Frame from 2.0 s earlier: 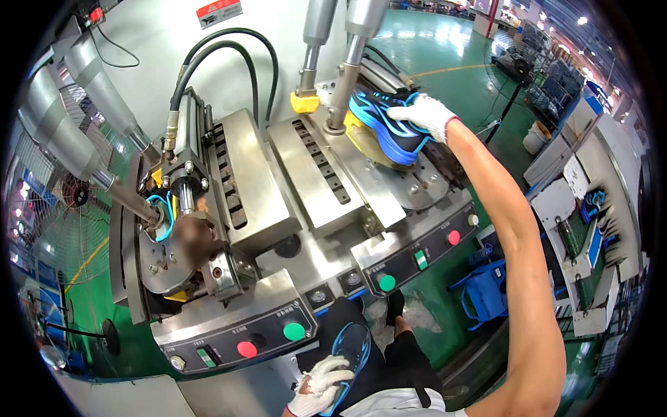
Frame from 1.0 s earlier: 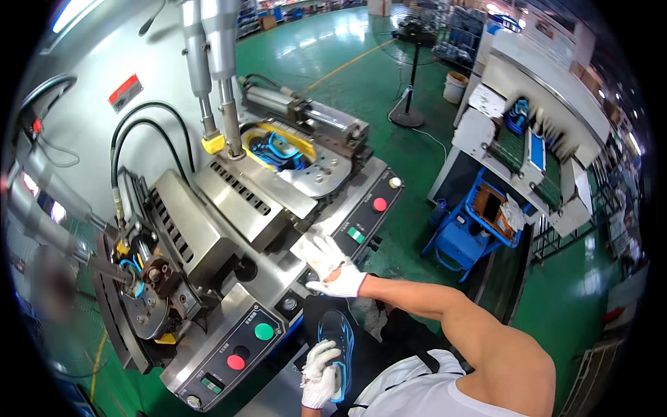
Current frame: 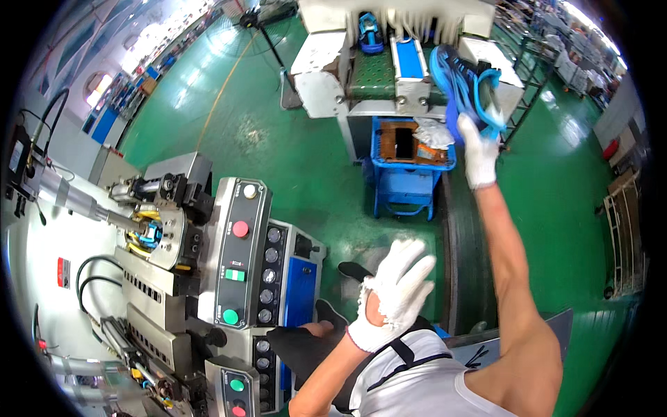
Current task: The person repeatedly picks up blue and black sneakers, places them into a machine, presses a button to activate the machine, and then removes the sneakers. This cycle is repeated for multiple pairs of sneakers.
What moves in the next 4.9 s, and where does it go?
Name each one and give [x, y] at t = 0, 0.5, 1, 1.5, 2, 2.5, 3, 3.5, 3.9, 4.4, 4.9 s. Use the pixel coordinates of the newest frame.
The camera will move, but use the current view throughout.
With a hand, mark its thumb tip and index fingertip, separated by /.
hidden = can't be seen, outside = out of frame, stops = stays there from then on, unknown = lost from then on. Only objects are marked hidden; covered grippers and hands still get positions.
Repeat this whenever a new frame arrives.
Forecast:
blue and black sneaker: [466, 94] [457, 47] hidden hidden hidden hidden hidden hidden hidden hidden hidden
blue and black sneaker: [157, 383] [157, 383] [157, 383] [157, 383] [157, 383] [157, 383] [157, 383] [157, 383] [170, 379] [155, 386] outside
blue and black sneaker: hidden hidden outside outside outside outside outside outside [286, 371] [299, 346] [180, 378]
left hand: [428, 287]/[432, 261] [351, 332]/[344, 320] [318, 378]/[312, 374] outside outside outside outside outside [159, 372]/[147, 380] [150, 389]/[139, 394] outside
right hand: [461, 120]/[481, 109] [459, 61]/[476, 68] [376, 254]/[377, 237] [345, 276]/[332, 262] [330, 263]/[319, 248] [312, 304]/[294, 296] outside/[298, 413] outside [309, 382]/[292, 359] [324, 361]/[306, 342] [194, 385]/[194, 375]

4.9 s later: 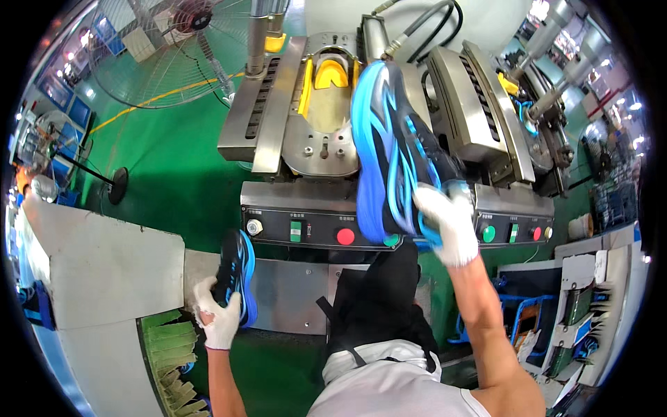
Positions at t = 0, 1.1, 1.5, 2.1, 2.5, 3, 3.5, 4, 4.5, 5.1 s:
blue and black sneaker: [237, 279] [247, 291] [262, 306] [390, 318] [512, 334] [588, 302] [590, 301] stops
blue and black sneaker: [401, 156] [330, 97] [342, 81] stops
blue and black sneaker: [203, 412] [203, 412] [203, 412] [203, 412] [203, 412] [203, 412] [203, 412] [203, 412] [216, 415] [247, 376]
left hand: [233, 297]/[212, 280] [259, 312]/[239, 297] [268, 326]/[255, 308] [377, 299]/[375, 298] [513, 348]/[536, 333] [434, 334]/[448, 322] [384, 309]/[386, 298] [223, 379]/[219, 381] [202, 412]/[197, 416] [237, 383]/[232, 384]
right hand: [416, 192]/[415, 184] [318, 89]/[338, 81] [363, 260]/[371, 221] [377, 358]/[398, 307] [498, 350]/[509, 339] [588, 296]/[584, 311] [519, 307]/[523, 311] [448, 285]/[457, 266] [452, 280]/[462, 257] [426, 293]/[435, 270]

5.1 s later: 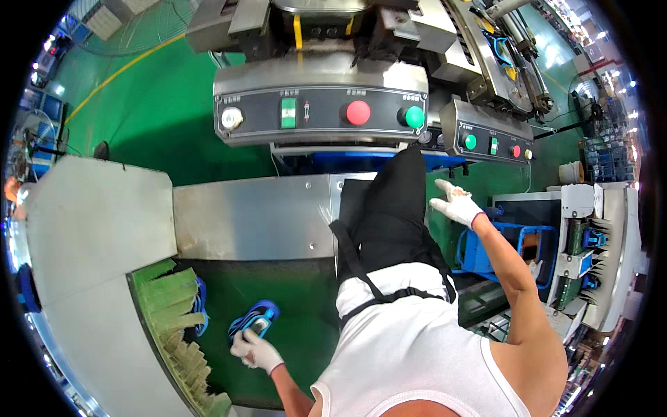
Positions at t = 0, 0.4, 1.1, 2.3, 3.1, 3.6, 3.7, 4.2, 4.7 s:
blue and black sneaker: [502, 52] [502, 52] [502, 52] [480, 45] [411, 204] [408, 202] [409, 201] [414, 203] [407, 208]
blue and black sneaker: [253, 323] [262, 292] [465, 205] [482, 218] [527, 50] [495, 42] [501, 32] [541, 46] [541, 46]
left hand: [244, 332]/[239, 335] [238, 289]/[236, 289] [486, 207]/[494, 189] [494, 25]/[494, 22] [412, 218]/[424, 213] [407, 224]/[419, 216] [410, 222]/[422, 214] [413, 220]/[422, 210] [421, 209]/[427, 202]
right hand: [433, 204]/[440, 181] [372, 237]/[366, 204] [427, 222]/[436, 210] [467, 256]/[466, 250] [525, 56]/[528, 64] [486, 46]/[492, 49] [489, 49]/[498, 47] [432, 137]/[456, 112] [437, 236]/[454, 206]

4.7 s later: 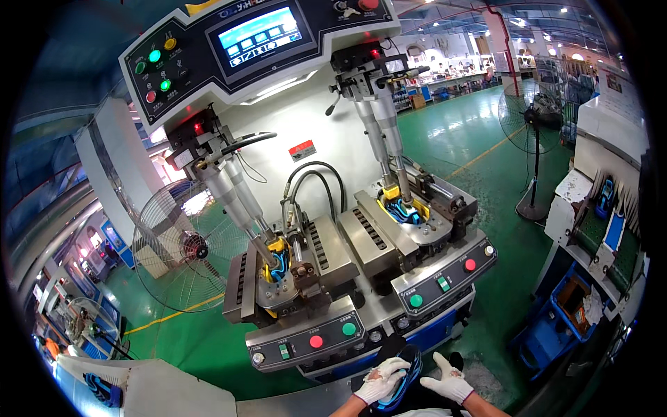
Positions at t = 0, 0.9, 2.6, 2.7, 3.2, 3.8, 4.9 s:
blue and black sneaker: [400, 377] [492, 328] hidden hidden hidden hidden hidden
blue and black sneaker: hidden hidden outside outside outside outside [317, 393]
left hand: [404, 374]/[408, 366] [489, 335]/[496, 311] outside [145, 411]/[117, 413] unknown
right hand: [418, 384]/[438, 355] [487, 355]/[497, 339] [439, 346]/[441, 331] [430, 346]/[432, 332] [431, 343]/[431, 327] [449, 342]/[451, 326] [326, 407]/[326, 400]

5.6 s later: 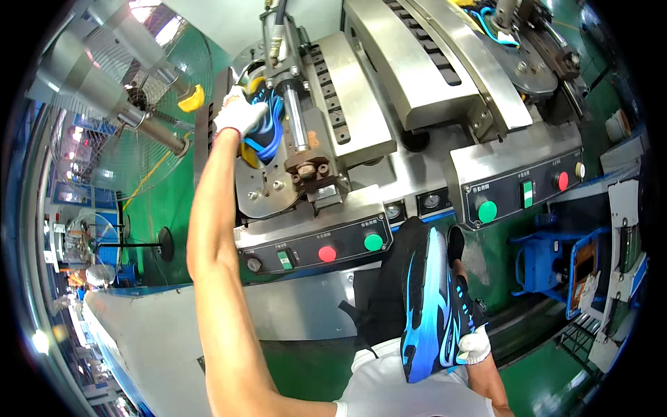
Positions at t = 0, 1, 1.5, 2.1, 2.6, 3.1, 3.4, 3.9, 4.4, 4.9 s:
blue and black sneaker: [264, 123] [284, 310] [287, 314] [282, 309] [298, 329] [497, 277] [576, 303] hidden hidden hidden
blue and black sneaker: [438, 308] [264, 118] [279, 106] [240, 140] stops
left hand: [262, 107]/[241, 95] [291, 333]/[274, 325] [292, 337]/[277, 328] [291, 327]/[274, 319] [298, 337]/[283, 325] [485, 311]/[494, 283] [546, 359]/[580, 332] [453, 301]/[465, 280] [367, 318]/[362, 307] [300, 409]/[292, 411]
right hand: [456, 347]/[453, 298] [258, 98]/[271, 89] [262, 98]/[276, 83] [252, 171]/[255, 127] [375, 275]/[362, 234] [444, 336]/[493, 307] [543, 328]/[571, 334] [629, 276]/[629, 278] [626, 244]/[624, 242] [480, 246]/[487, 224]

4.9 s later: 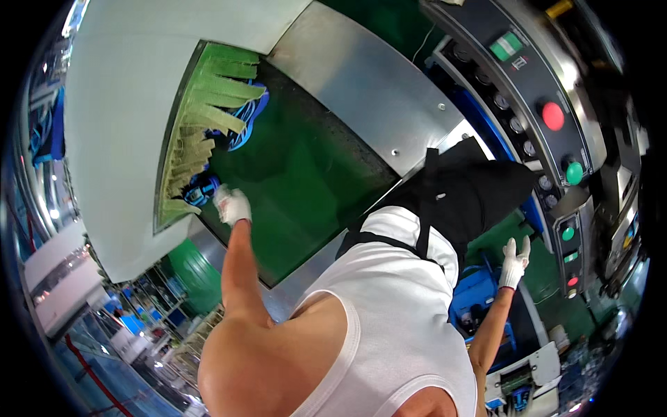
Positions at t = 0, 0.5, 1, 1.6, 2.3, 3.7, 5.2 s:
blue and black sneaker: hidden hidden hidden hidden hidden [501, 230] [496, 253]
blue and black sneaker: [200, 189] [206, 188] [234, 181] [335, 145] [517, 294] [632, 263] hidden
left hand: [234, 189]/[223, 185] [193, 189]/[183, 198] [223, 190]/[221, 192] [319, 144]/[312, 133] unknown
right hand: [513, 240]/[527, 236] [541, 250]/[552, 245] [536, 229]/[550, 219] [405, 202]/[428, 163] [500, 303]/[508, 288] [628, 277]/[626, 276] [472, 291]/[508, 272]

